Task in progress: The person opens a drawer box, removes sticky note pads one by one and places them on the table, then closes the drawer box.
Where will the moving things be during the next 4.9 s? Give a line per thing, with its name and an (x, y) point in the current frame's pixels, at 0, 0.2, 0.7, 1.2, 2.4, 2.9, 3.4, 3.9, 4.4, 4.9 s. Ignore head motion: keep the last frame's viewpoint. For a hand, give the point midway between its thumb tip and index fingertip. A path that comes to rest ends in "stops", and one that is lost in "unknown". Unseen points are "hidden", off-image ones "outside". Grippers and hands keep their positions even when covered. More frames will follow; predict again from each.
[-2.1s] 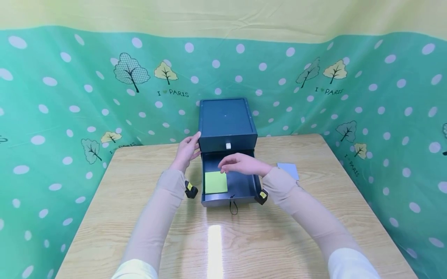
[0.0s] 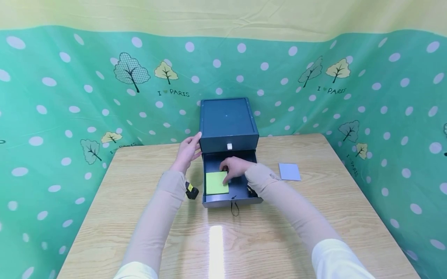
green sticky note pad: (217, 183) (217, 183) (217, 183) (217, 183) (217, 180) (217, 179) (218, 179) (219, 178) (222, 176) (227, 171)
right hand: (218, 179) (219, 180) (219, 181) (218, 180) (221, 174) (220, 173) (221, 171) (222, 170) (226, 169) (232, 165)

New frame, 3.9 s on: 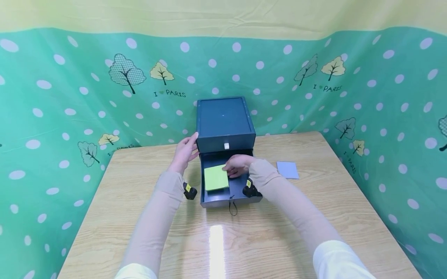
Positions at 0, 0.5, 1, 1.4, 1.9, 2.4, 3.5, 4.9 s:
green sticky note pad: (217, 177) (219, 175) (223, 171) (227, 171) (230, 172) (236, 172) (261, 170) (283, 180)
right hand: (219, 170) (224, 168) (229, 165) (233, 165) (236, 166) (242, 164) (264, 164) (289, 176)

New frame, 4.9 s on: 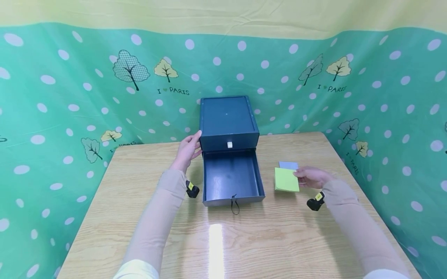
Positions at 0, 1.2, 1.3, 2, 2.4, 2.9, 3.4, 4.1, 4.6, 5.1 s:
green sticky note pad: (286, 180) (294, 191) stops
right hand: (292, 176) (299, 189) (299, 189) (299, 190) (299, 189) (299, 189) (300, 187) (289, 173) (280, 167) (267, 168)

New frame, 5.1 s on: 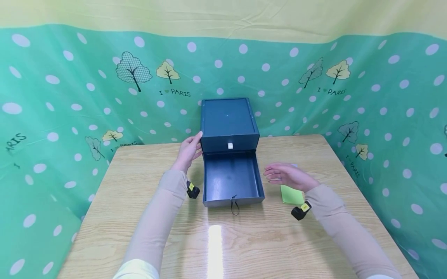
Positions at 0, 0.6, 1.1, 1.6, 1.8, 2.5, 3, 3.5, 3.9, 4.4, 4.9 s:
right hand: (267, 169) (251, 188) (247, 204) (241, 220) (238, 219) (230, 217) (229, 218) (230, 218) (229, 216) (229, 216) (230, 212)

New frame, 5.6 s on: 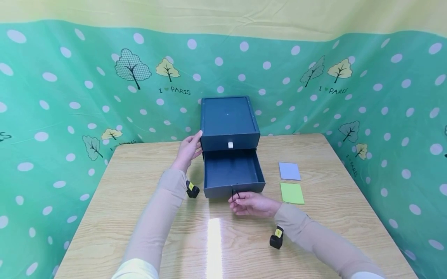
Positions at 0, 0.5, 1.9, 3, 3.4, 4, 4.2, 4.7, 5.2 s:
dark blue drawer with black pull loop: (233, 174) (233, 173) (232, 171) (232, 169) (232, 168) (231, 166) stops
right hand: (229, 205) (228, 202) (227, 197) (226, 192) (226, 190) (225, 186) (225, 185) (224, 183) (224, 179)

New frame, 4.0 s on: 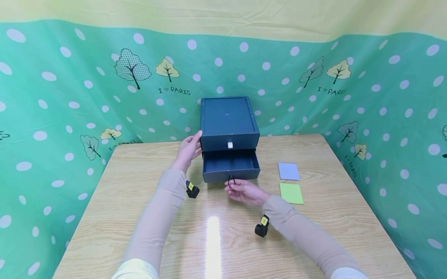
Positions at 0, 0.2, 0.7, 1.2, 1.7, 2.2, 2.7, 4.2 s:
right hand: (224, 186) (225, 185) (224, 183) (224, 180) (224, 177) (223, 175) (223, 173) (224, 168)

